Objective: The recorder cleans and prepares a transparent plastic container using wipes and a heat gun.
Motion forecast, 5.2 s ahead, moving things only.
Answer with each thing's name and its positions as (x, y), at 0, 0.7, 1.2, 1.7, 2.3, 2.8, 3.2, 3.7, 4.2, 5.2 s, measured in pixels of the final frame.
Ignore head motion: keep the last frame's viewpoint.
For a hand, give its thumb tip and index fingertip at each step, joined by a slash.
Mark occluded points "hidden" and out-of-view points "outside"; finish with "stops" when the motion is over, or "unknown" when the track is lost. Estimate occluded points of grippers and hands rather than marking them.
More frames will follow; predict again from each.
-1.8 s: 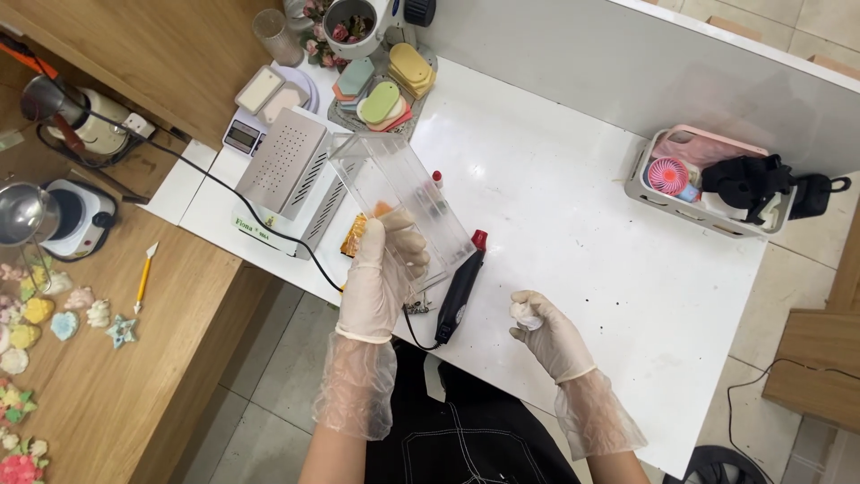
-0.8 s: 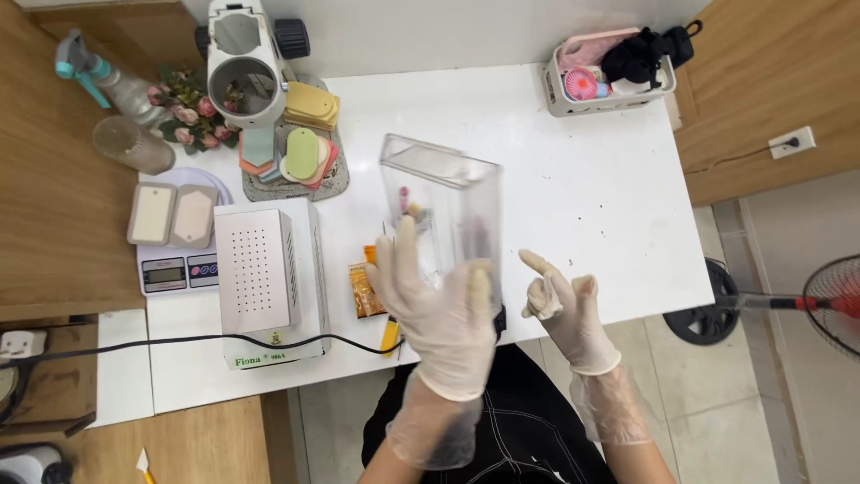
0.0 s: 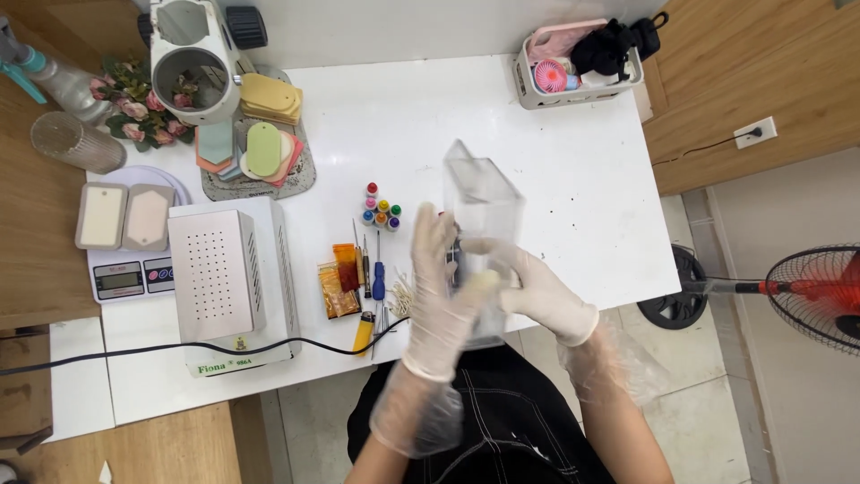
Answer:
clear plastic container: (481, 242) (368, 235) (431, 100) (422, 117) (414, 135) (432, 133) (441, 136) (461, 159) (471, 167) (456, 176)
black heat gun with red nozzle: (454, 258) (461, 263) (487, 270) (499, 265) (516, 259) (501, 300) (484, 316) (458, 325) (473, 333) (484, 342)
left hand: (505, 288)/(424, 208) (327, 252)/(348, 200) (432, 80)/(403, 70) unknown
right hand: (508, 298)/(466, 243) (455, 318)/(480, 282) (490, 296)/(474, 287) (511, 275)/(492, 254) (529, 304)/(501, 291) (530, 374)/(498, 308) (568, 374)/(480, 325) (488, 388)/(469, 313) (503, 385)/(481, 320) (524, 375)/(486, 322)

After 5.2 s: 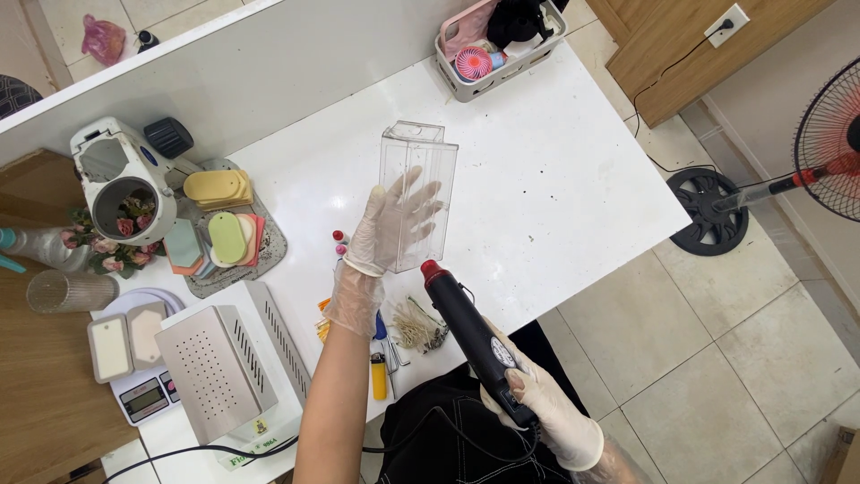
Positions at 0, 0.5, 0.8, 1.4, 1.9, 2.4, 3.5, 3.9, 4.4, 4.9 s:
clear plastic container: (415, 198) (417, 197) (416, 194) (417, 194) (416, 195) (417, 197) (418, 205) (412, 206) (413, 214) (403, 232)
left hand: (373, 189)/(418, 171) (374, 190)/(419, 173) (377, 184)/(420, 174) (380, 184)/(423, 177) (381, 181)/(424, 177) (383, 180)/(425, 182) (383, 186)/(425, 191) (377, 184)/(422, 191) (380, 190)/(427, 199) (381, 197)/(426, 216)
right hand: (510, 366)/(480, 323) (518, 359)/(486, 320) (519, 361)/(489, 323) (516, 364)/(491, 322) (513, 366)/(490, 324) (514, 360)/(487, 319) (512, 373)/(486, 324) (511, 371)/(491, 329) (516, 366)/(498, 335) (527, 375)/(493, 327)

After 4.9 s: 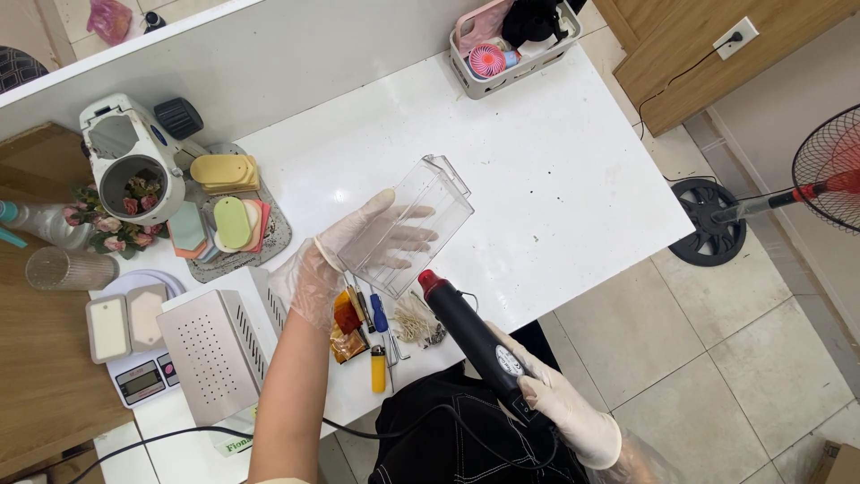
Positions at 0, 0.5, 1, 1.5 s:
black heat gun with red nozzle: (481, 348) (494, 327) (497, 323) (484, 335)
right hand: (528, 372)/(493, 326) (527, 366)/(505, 326) (523, 352)/(509, 319) (519, 366)/(496, 316)

